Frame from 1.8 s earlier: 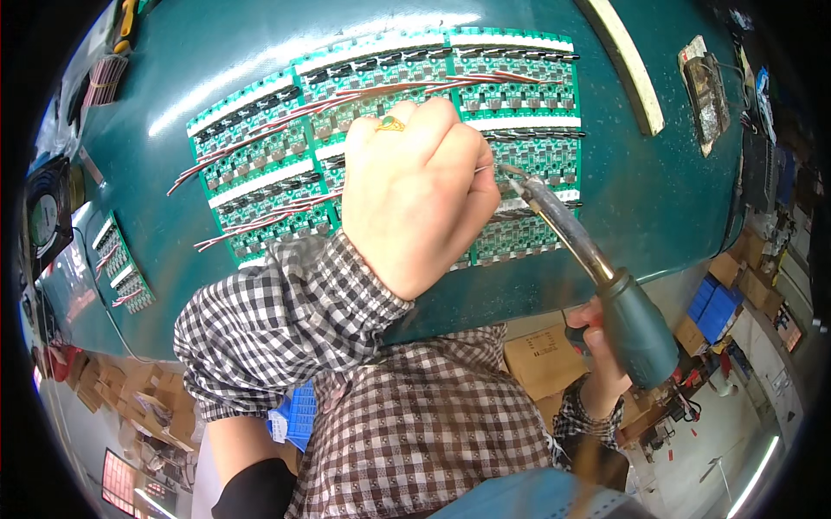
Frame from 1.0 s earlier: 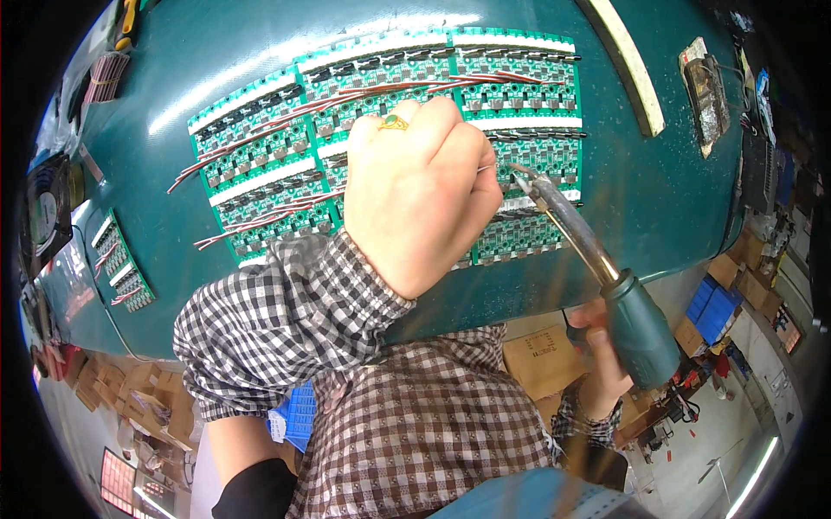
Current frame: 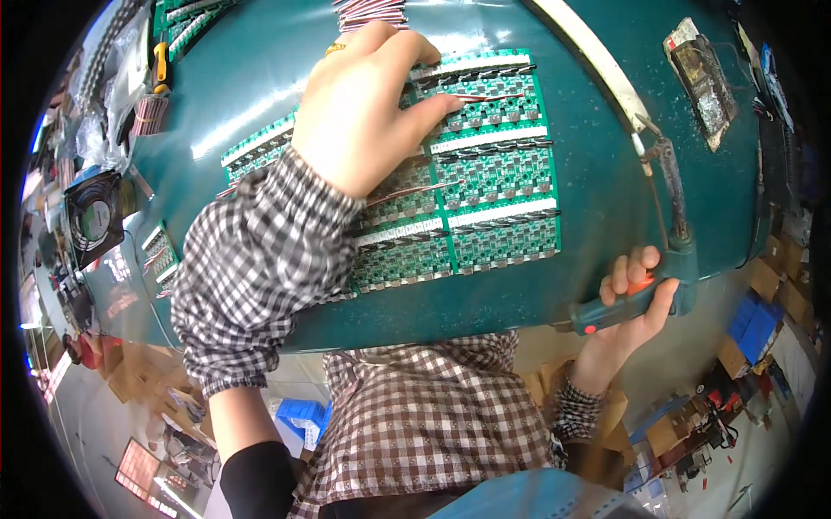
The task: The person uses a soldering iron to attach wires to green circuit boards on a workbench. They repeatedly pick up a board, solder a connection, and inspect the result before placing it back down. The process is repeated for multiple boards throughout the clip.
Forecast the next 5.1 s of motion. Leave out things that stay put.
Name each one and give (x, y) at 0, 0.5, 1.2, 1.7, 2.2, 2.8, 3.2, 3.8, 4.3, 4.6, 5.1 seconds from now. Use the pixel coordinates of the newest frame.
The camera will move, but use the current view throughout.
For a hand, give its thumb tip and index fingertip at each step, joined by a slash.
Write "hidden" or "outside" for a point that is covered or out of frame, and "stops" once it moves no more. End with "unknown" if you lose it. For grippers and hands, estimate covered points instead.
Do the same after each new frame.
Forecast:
green soldering gun: (677, 262) (674, 255) (641, 298) (680, 270) (716, 281) (742, 337) (741, 330) (697, 273) (666, 259) stops
green circuit board panel: (495, 162) (495, 162) (495, 162) (501, 163) (547, 134) (553, 210) (554, 207) (493, 147) (506, 152) (500, 156) (500, 156)
red and white wire pair: (434, 187) (439, 188) (452, 179) (436, 187) (502, 257) (506, 332) (505, 328) (419, 171) (437, 169) (439, 176) (439, 176)
left hand: (432, 94)/(423, 58) (431, 188)/(431, 178) (441, 181)/(439, 178) (476, 96)/(453, 41) (452, 79)/(416, 46) (391, 191)/(371, 132) (392, 192)/(373, 132) (475, 59)/(458, 38) (485, 62)/(467, 38) (486, 68)/(469, 48) (484, 66)/(465, 52)
right hand: (678, 280)/(647, 256) (672, 275)/(641, 253) (613, 330)/(603, 303) (677, 291)/(651, 269) (701, 314)/(697, 261) (663, 330)/(724, 302) (657, 327)/(726, 298) (661, 283)/(674, 251) (640, 288)/(639, 248) (632, 291)/(636, 250) (628, 287)/(634, 249)

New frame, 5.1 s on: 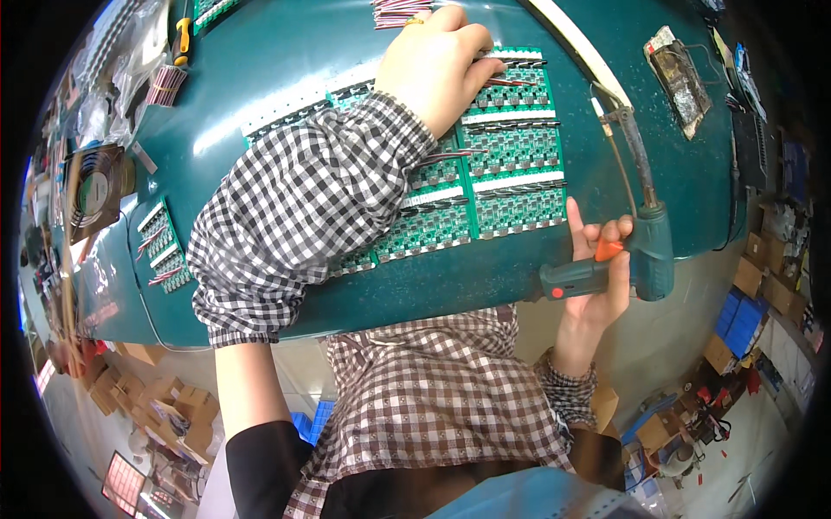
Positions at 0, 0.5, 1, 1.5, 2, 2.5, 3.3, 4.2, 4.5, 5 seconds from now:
green soldering gun: (651, 232) (664, 239) (732, 234) (667, 280) (659, 287) (649, 280) (611, 291) (598, 295) stops
left hand: (493, 63)/(477, 50) (471, 73)/(470, 44) (497, 189)/(508, 160) (586, 178)/(589, 169) (555, 178)/(562, 173) (446, 167)/(457, 148) (459, 157)/(458, 148) (464, 156)/(465, 145) stops
right hand: (622, 256)/(624, 223) (653, 264)/(640, 225) (713, 232)/(710, 216) (667, 309)/(636, 280) (655, 313)/(628, 281) (621, 307)/(614, 270) (564, 308)/(578, 281) (547, 310)/(574, 278) stops

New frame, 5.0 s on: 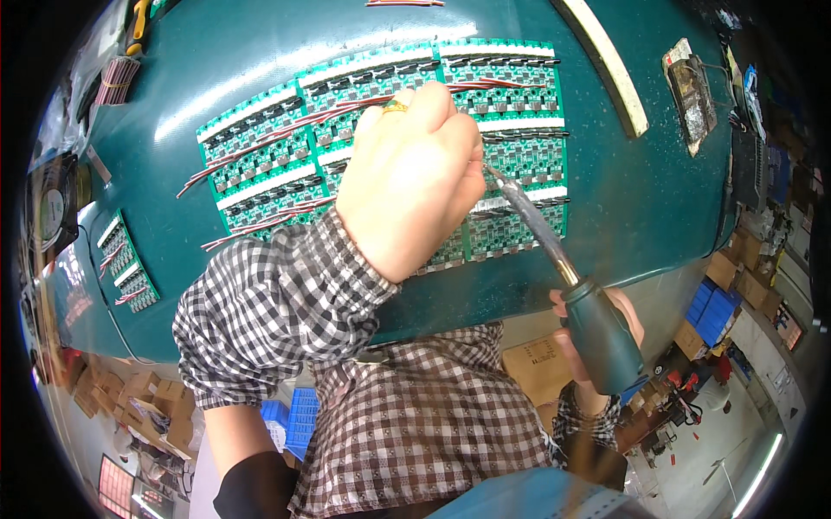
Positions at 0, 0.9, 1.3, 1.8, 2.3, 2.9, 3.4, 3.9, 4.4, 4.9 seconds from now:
green soldering gun: (593, 317) (597, 319) (632, 297) (625, 298) (624, 300) (638, 299) (643, 279) (639, 273) (638, 282) (645, 273)
right hand: (544, 327)/(572, 294) (546, 329)/(582, 290) (587, 324)/(610, 276) (573, 325)/(595, 283) (570, 324)/(592, 283) (590, 324)/(613, 275) (616, 313)/(609, 272) (617, 307)/(608, 262) (617, 313)/(604, 270) (631, 298)/(615, 257)

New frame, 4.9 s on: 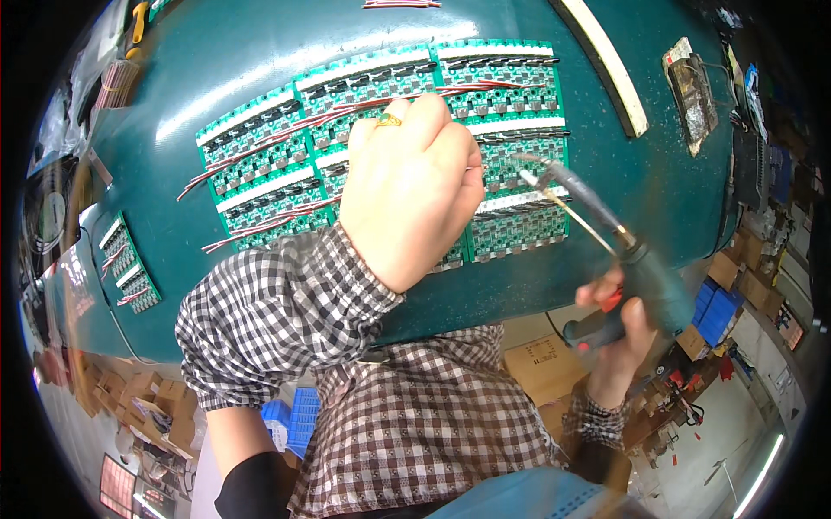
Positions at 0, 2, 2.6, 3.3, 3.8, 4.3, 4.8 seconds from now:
green soldering gun: (647, 275) (629, 289) (629, 290) (629, 291) (628, 289) (631, 289) (644, 284)
right hand: (632, 300)/(616, 259) (592, 322)/(592, 283) (590, 322)/(591, 281) (592, 323)/(589, 290) (592, 319)/(589, 288) (593, 321)/(589, 291) (619, 316)/(608, 281)

